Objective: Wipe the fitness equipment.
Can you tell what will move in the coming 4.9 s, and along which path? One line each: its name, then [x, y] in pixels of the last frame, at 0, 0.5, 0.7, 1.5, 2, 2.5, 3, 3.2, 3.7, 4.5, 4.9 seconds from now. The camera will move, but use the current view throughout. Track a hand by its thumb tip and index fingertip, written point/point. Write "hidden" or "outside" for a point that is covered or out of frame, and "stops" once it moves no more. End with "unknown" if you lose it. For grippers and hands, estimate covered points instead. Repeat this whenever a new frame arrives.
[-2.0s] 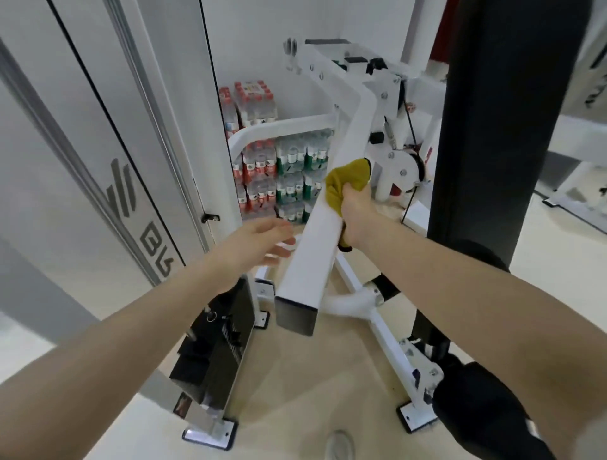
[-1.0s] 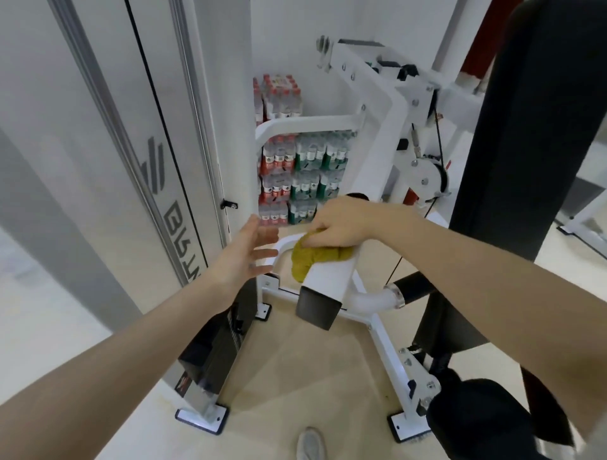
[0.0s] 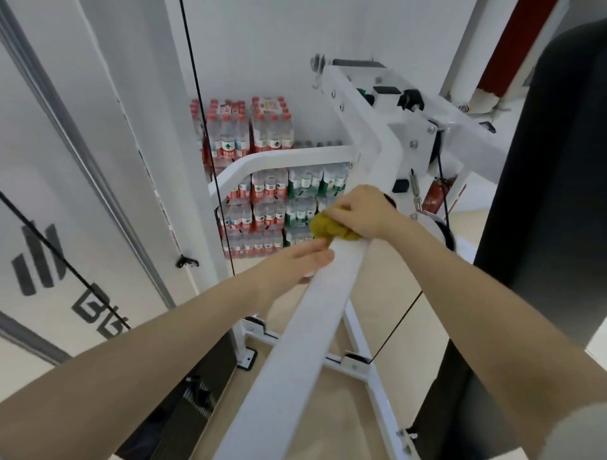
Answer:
yellow and dark gray cleaning cloth: [337, 226] [369, 170] [369, 188] [303, 317] [288, 344] outside outside outside outside outside [48, 148]
left hand: [337, 256]/[343, 245] [335, 273]/[351, 239] [332, 274]/[345, 240] [245, 456]/[266, 398] outside outside outside unknown
right hand: [324, 204]/[347, 221] [374, 166]/[365, 159] [372, 195]/[370, 173] [291, 342]/[328, 298] [259, 362]/[294, 317] outside outside unknown

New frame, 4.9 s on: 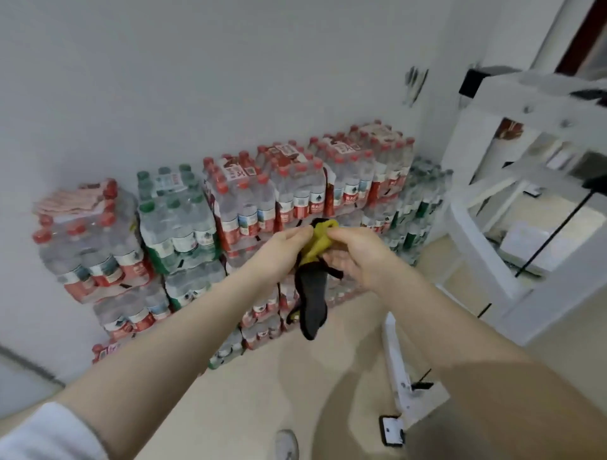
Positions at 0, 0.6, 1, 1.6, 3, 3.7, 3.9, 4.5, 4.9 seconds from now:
yellow and dark gray cleaning cloth: [312, 275] [402, 147] [475, 98] [511, 81] [585, 102] outside outside outside outside
left hand: [316, 225]/[326, 235] [399, 108]/[406, 106] [465, 98]/[481, 85] [479, 85]/[490, 72] [505, 103]/[509, 93] [531, 121]/[552, 99] [557, 118]/[573, 103] [580, 132]/[603, 113] [582, 130]/[602, 114]
right hand: [325, 232]/[316, 234] [413, 167]/[410, 161] [492, 79]/[478, 88] [484, 84]/[500, 82] [576, 104]/[584, 105] outside outside outside outside

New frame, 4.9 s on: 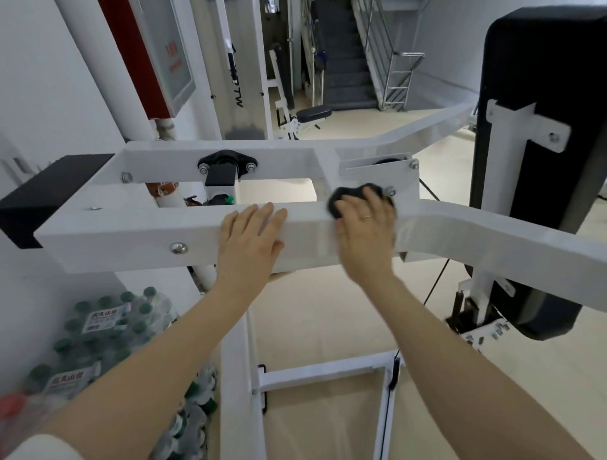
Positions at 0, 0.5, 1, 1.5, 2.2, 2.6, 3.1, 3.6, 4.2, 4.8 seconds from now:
yellow and dark gray cleaning cloth: [357, 200] [221, 220] [91, 225] [170, 225] [329, 225] [367, 216] [404, 208] [397, 261] [376, 254] [241, 271]
left hand: [276, 241]/[276, 211] [141, 269]/[124, 229] [19, 267]/[19, 216] [77, 274]/[69, 224] [184, 261]/[198, 218] [228, 260]/[233, 217] [228, 250]/[236, 214] [227, 249]/[235, 213] [221, 253]/[235, 214] [155, 285]/[174, 246]
right hand: [342, 215]/[341, 204] [194, 240]/[200, 209] [86, 253]/[46, 224] [145, 250]/[153, 214] [290, 219]/[327, 205] [330, 216]/[351, 193] [367, 207]/[385, 188] [401, 271]/[415, 247] [356, 253]/[403, 240] [222, 275]/[276, 250]

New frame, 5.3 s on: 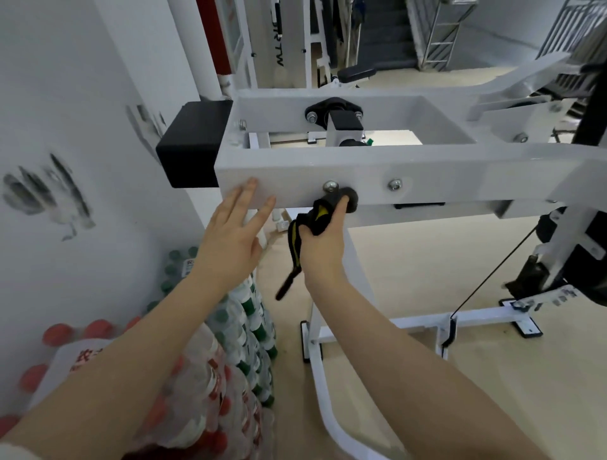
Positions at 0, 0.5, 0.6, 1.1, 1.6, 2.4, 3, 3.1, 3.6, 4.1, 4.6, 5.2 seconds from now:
yellow and dark gray cleaning cloth: [318, 216] [291, 222] [295, 220] [386, 192] [403, 164] [328, 235] [352, 275] [357, 306] [329, 397] outside outside hidden
left hand: [256, 234]/[269, 196] [219, 237]/[235, 188] [218, 241]/[237, 192] [272, 232]/[287, 192] [298, 224]/[310, 178] [260, 234]/[278, 192] [264, 242]/[277, 198] [268, 258]/[281, 214] [309, 361]/[324, 361] outside outside unknown
right hand: [300, 225]/[344, 195] [277, 232]/[317, 198] [280, 230]/[324, 197] [389, 223]/[402, 164] [419, 195]/[405, 153] [322, 242]/[328, 241] [345, 313]/[347, 309] [342, 336]/[342, 335] [328, 371]/[313, 369] outside unknown

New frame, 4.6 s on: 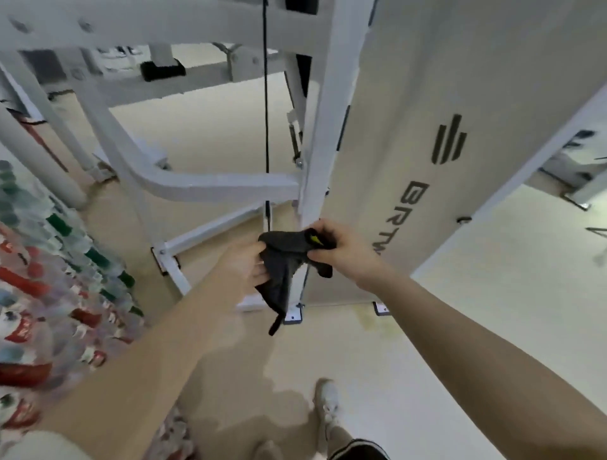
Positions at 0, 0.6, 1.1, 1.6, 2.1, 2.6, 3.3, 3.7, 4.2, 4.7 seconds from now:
yellow and dark gray cleaning cloth: [287, 262] [506, 267] [568, 209] [553, 161] [509, 101] [452, 12] outside outside outside outside
left hand: [267, 244]/[274, 244] [498, 255]/[502, 249] [564, 195]/[579, 187] [542, 154]/[538, 149] [504, 91]/[505, 89] outside outside outside outside outside
right hand: [308, 256]/[303, 239] [517, 261]/[509, 255] [570, 196]/[564, 194] [554, 152]/[549, 149] [506, 91]/[502, 89] [448, 0]/[446, 0] outside outside outside outside

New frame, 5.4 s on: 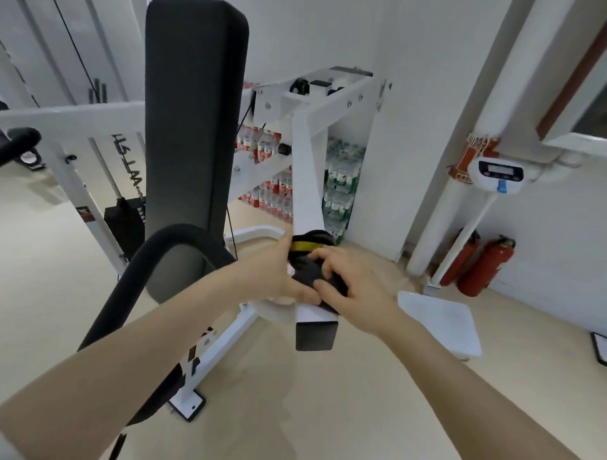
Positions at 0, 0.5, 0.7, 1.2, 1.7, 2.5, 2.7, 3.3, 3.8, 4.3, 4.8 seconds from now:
yellow and dark gray cleaning cloth: [314, 263] [306, 217] [302, 173] [302, 151] [299, 121] [304, 112] [305, 110] [302, 184] [318, 218] [332, 263] [326, 253]
left hand: [323, 298]/[312, 242] [310, 245]/[305, 233] [314, 227]/[304, 205] [323, 201]/[298, 187] [320, 161]/[293, 152] [313, 132]/[295, 126] [311, 138]/[286, 130] [334, 214]/[306, 213] [309, 257]/[315, 235] [311, 252]/[309, 233] [307, 249]/[314, 236]
right hand: [314, 284]/[330, 284] [312, 231]/[290, 220] [303, 181]/[289, 174] [301, 155]/[283, 155] [296, 124]/[283, 126] [303, 113]/[293, 115] [301, 112]/[292, 120] [302, 190]/[287, 197] [319, 232]/[300, 227] [325, 267]/[321, 245] [314, 256]/[323, 220]

